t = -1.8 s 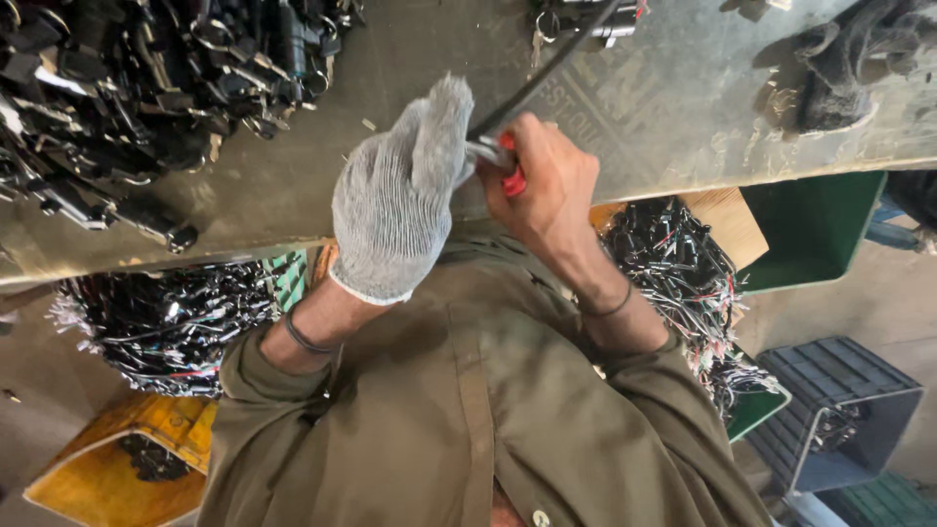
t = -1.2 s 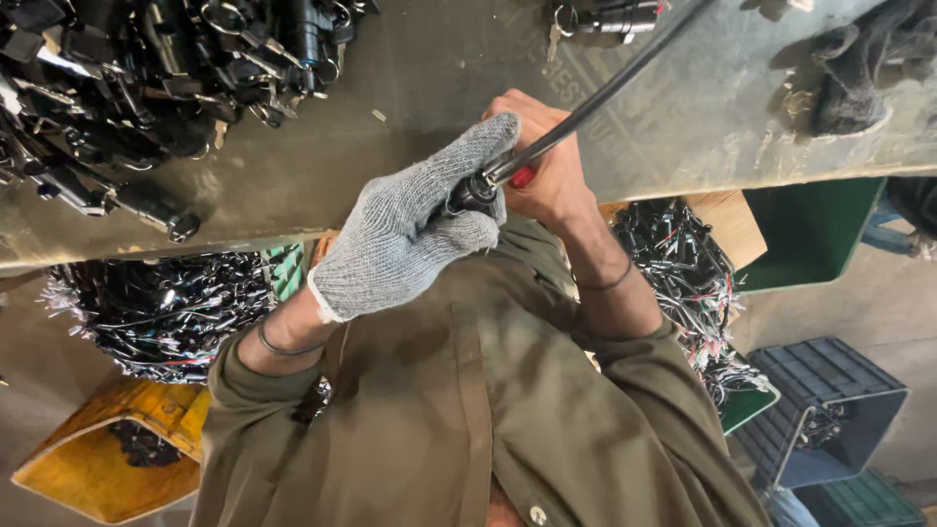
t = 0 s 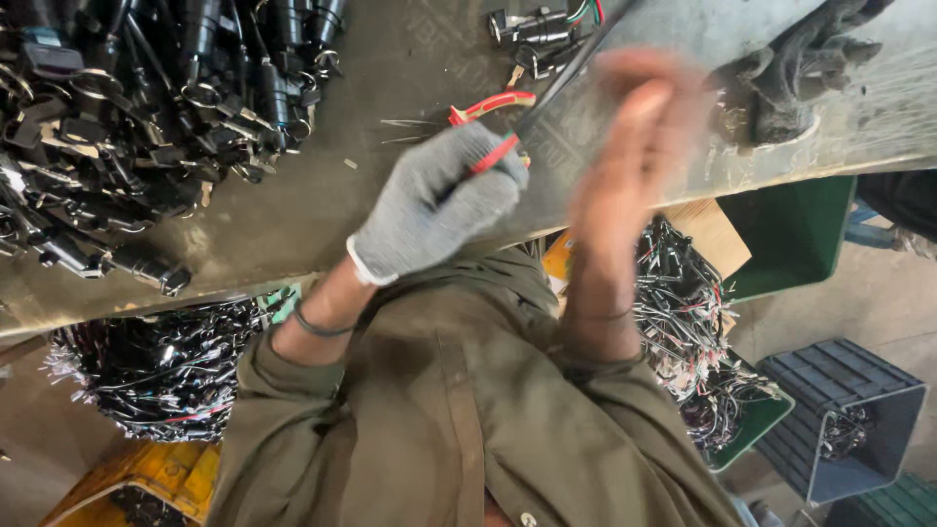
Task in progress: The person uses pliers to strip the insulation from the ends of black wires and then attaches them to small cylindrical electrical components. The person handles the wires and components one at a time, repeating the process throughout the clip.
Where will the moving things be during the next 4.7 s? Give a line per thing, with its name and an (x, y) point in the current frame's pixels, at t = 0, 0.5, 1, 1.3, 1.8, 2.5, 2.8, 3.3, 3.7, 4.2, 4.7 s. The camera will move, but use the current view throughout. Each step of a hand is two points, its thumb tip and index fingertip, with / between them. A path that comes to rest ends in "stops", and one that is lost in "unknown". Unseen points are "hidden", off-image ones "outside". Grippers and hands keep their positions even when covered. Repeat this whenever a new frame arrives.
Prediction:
red-handled pliers: (476, 114) (476, 114) (476, 114) (476, 114) (476, 114) (476, 114) (476, 114) (476, 114) (476, 114) (476, 114) (451, 140)
black key switch with cable: (512, 141) (478, 184) (521, 177) (564, 281) (453, 142) (482, 170) (481, 177) (475, 173) (485, 185) (474, 187) (400, 129)
left hand: (509, 196)/(515, 179) (415, 174)/(448, 139) (490, 200)/(509, 186) (581, 295)/(583, 286) (427, 144)/(442, 106) (475, 189)/(452, 151) (465, 188)/(452, 144) (457, 181)/(444, 146) (467, 204)/(481, 164) (464, 208)/(468, 197) (392, 141)/(406, 115)
right hand: (631, 86)/(619, 54) (493, 198)/(478, 176) (553, 188)/(557, 158) (793, 223)/(817, 151) (480, 154)/(479, 118) (501, 181)/(486, 140) (482, 186)/(474, 146) (467, 181)/(467, 146) (474, 197)/(463, 197) (468, 213)/(439, 186) (443, 181)/(470, 108)

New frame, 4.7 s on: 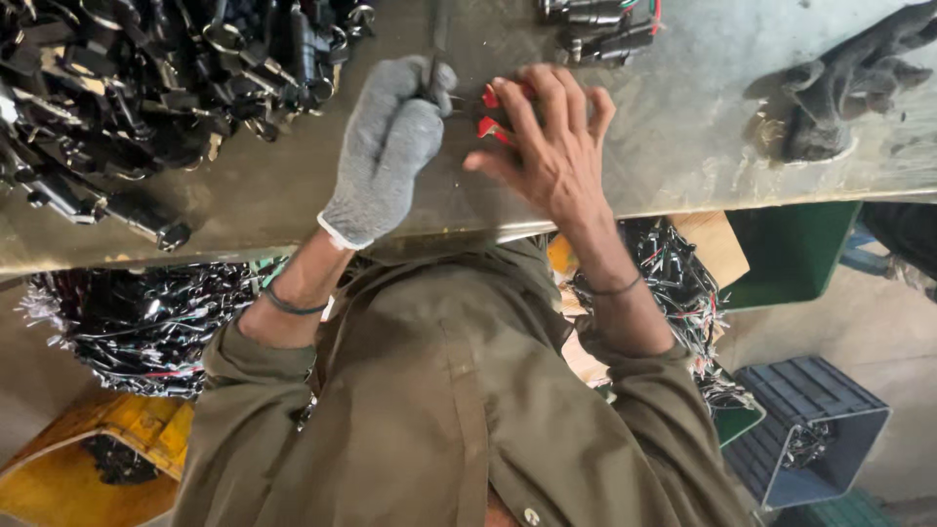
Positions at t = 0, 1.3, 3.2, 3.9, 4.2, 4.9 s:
red-handled pliers: (495, 116) (523, 178) (545, 102) stops
black key switch with cable: (435, 97) (466, 185) hidden hidden hidden hidden
black key switch with cable: (612, 47) (612, 47) (645, 38) (535, 198) (604, 170) (572, 238)
left hand: (426, 108)/(443, 82) (483, 200)/(468, 112) (574, 129)/outside (509, 149)/(519, 151) (425, 103)/(466, 60) (578, 245)/(582, 202)
right hand: (466, 159)/(506, 84) (504, 179)/(509, 148) outside/(647, 15) (498, 241)/(456, 238) (478, 171)/(493, 180) outside/(901, 330)

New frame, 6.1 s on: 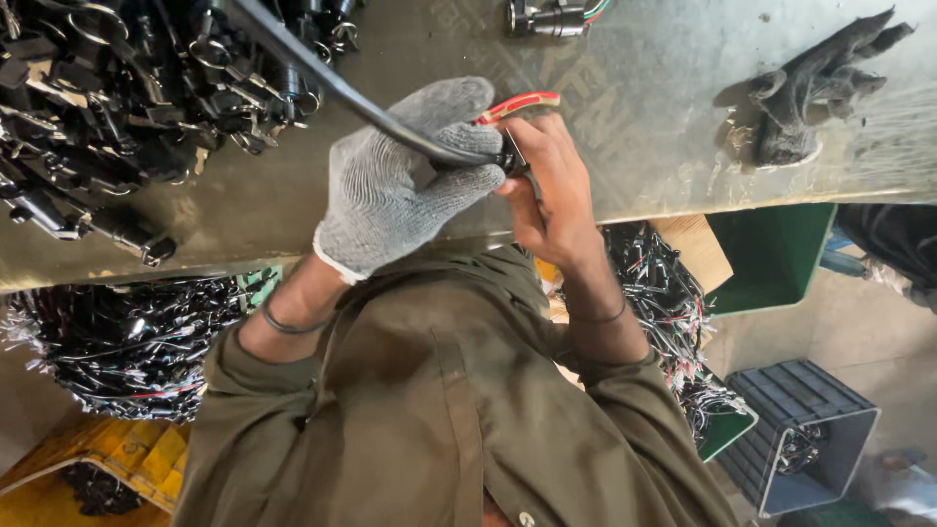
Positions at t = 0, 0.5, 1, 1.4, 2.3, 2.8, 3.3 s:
red-handled pliers: (501, 114) (501, 114) (501, 114) (501, 114) (486, 132) (528, 150) (513, 163)
black key switch with cable: (508, 155) (500, 161) (500, 154) (503, 163) (436, 97) (472, 173) (456, 182)
left hand: (499, 173)/(487, 120) (485, 178)/(480, 136) (483, 158)/(481, 116) (494, 196)/(517, 146) (423, 119)/(437, 83) (468, 170)/(488, 122) (478, 221)/(464, 118)
right hand: (499, 169)/(507, 121) (494, 180)/(484, 136) (500, 161)/(473, 139) (496, 166)/(471, 156) (456, 177)/(493, 96) (497, 155)/(507, 128) (496, 180)/(501, 145)

